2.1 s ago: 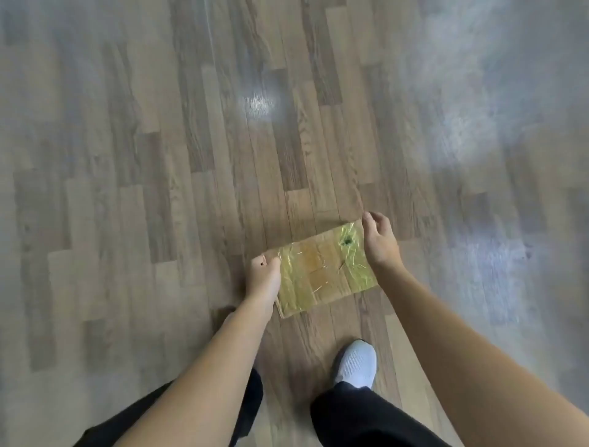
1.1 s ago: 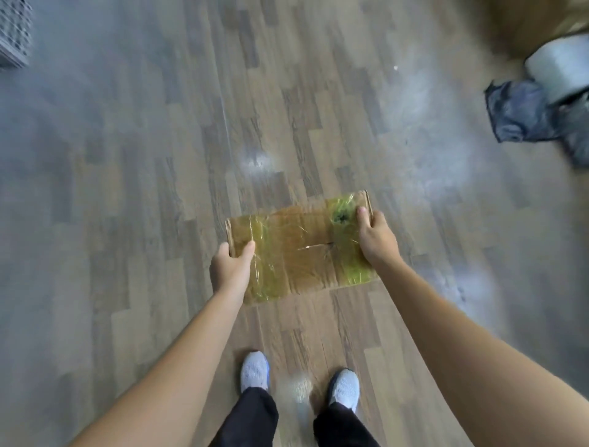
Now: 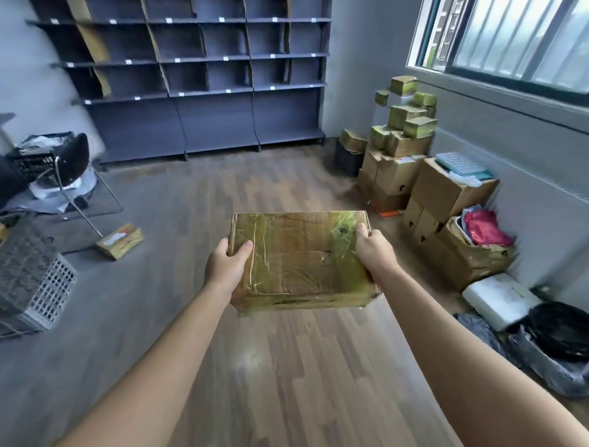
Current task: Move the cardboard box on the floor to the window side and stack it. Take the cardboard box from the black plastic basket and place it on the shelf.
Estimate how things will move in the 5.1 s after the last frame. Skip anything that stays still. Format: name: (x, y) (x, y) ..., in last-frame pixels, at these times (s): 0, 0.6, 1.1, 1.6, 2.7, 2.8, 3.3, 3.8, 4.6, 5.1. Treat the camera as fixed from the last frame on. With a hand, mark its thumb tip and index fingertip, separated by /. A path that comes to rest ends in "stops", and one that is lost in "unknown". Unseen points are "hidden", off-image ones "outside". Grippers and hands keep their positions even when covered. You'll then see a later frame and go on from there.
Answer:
flat cardboard box with yellow tape: (302, 258) (305, 171) (316, 140) (322, 120) (365, 105) (370, 107) (383, 123) (387, 135) (388, 136) (391, 137)
left hand: (249, 241)/(249, 245) (271, 143)/(267, 146) (292, 111)/(290, 112) (304, 93)/(303, 91) (350, 80)/(349, 82) (356, 82)/(355, 85) (371, 95)/(372, 95) (379, 104)/(381, 105) (382, 106)/(383, 108) (369, 90)/(370, 90)
right hand: (362, 223)/(366, 236) (340, 134)/(349, 147) (344, 116)/(351, 112) (333, 93)/(335, 95) (376, 82)/(387, 87) (381, 83)/(392, 89) (395, 99)/(401, 102) (398, 108)/(404, 111) (395, 109)/(401, 110) (381, 94)/(385, 95)

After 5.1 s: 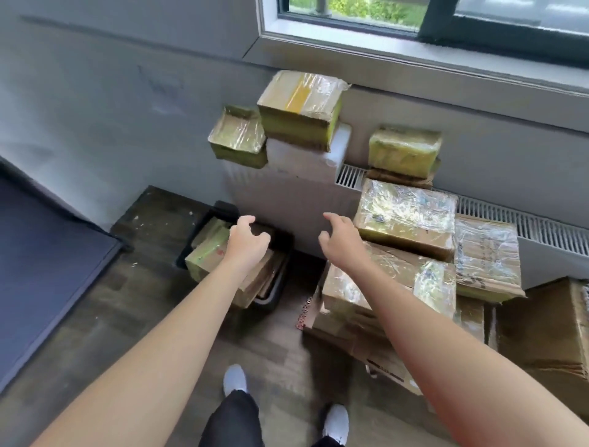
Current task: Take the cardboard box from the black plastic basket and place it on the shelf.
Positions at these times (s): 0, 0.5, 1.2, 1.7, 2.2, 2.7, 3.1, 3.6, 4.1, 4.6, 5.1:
cardboard box with red print and shipping label: (224, 265) (224, 265) (230, 260) (211, 244) (164, 196) (127, 189) (105, 184) (89, 150) (22, 135) outside outside
left hand: (262, 233)/(252, 216) (169, 220)/(168, 209) (206, 245)/(204, 238) (177, 224)/(179, 232) (110, 187)/(122, 205) (62, 168)/(85, 194) (52, 182)/(70, 192) (39, 189)/(40, 177) outside outside outside
right hand: (324, 232)/(325, 214) (235, 232)/(244, 225) (253, 265)/(265, 268) (249, 222)/(259, 236) (208, 194)/(215, 197) (174, 149)/(175, 174) (145, 132)/(166, 164) (132, 134)/(149, 146) (79, 128)/(101, 116) outside outside

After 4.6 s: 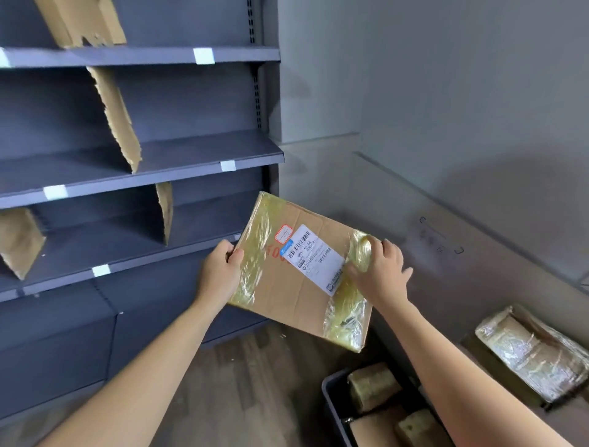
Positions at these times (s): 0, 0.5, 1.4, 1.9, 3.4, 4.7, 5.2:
cardboard box with red print and shipping label: (302, 271) (245, 310) outside outside outside hidden hidden
left hand: (236, 249)/(235, 261) (165, 268)/(165, 285) outside outside outside unknown
right hand: (346, 262)/(367, 241) (261, 253)/(275, 244) (25, 280)/(59, 267) outside outside outside outside

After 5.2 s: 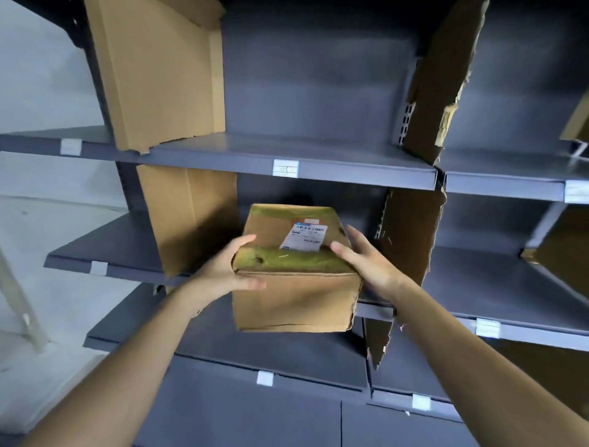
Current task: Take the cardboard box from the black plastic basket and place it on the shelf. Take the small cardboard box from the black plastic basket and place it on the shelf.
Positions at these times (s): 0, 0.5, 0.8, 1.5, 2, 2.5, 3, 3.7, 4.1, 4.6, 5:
cardboard box with red print and shipping label: (296, 267) (287, 236) (281, 234) (274, 241) stops
left hand: (271, 286)/(260, 239) (238, 233)/(236, 221) (235, 236)/(235, 215) (412, 300)/(430, 287) outside unknown
right hand: (327, 247)/(342, 230) (316, 234)/(331, 230) (322, 241)/(326, 231) (461, 316)/(455, 300) outside unknown

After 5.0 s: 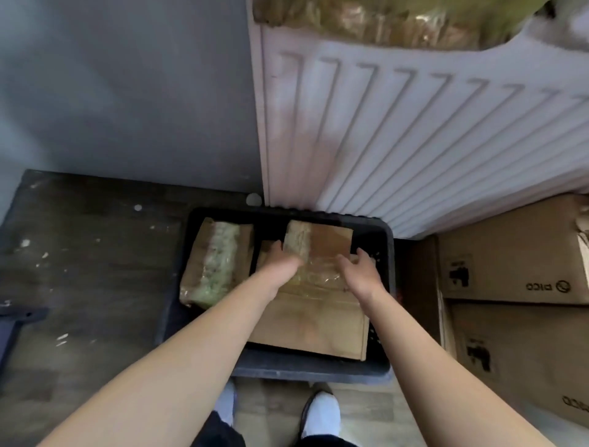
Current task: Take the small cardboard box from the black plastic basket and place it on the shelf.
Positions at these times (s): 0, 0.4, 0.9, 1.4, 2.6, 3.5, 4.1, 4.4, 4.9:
small cardboard box with label: (317, 253) (300, 289) (215, 253) hidden hidden hidden hidden hidden hidden
left hand: (304, 259)/(287, 242) (269, 242)/(249, 275) (78, 232)/(130, 243) unknown
right hand: (336, 252)/(354, 246) (340, 247)/(337, 260) (186, 269)/(256, 197) unknown

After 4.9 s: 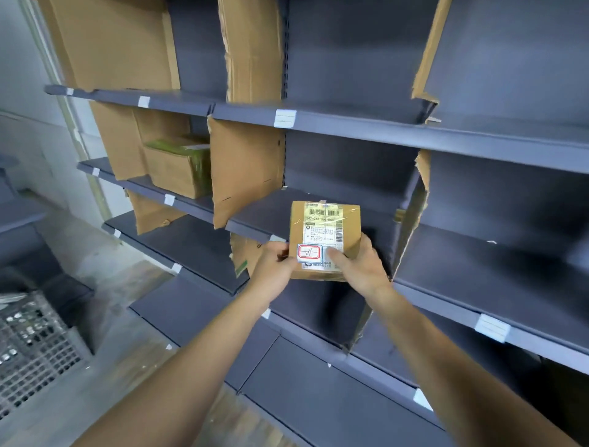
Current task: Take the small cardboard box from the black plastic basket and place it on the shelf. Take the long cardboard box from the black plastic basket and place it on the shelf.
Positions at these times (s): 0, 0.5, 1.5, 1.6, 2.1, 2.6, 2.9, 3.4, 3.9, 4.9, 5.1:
small cardboard box with label: (324, 240) (281, 213) (298, 189) (295, 188) (278, 188) hidden hidden hidden hidden hidden hidden
left hand: (300, 257)/(300, 252) (267, 218)/(272, 214) (279, 202)/(290, 192) (278, 194)/(286, 182) (317, 249)/(334, 242) outside unknown
right hand: (326, 247)/(349, 233) (294, 227)/(318, 218) (319, 198)/(324, 199) (318, 199)/(322, 202) (345, 270)/(355, 267) unknown

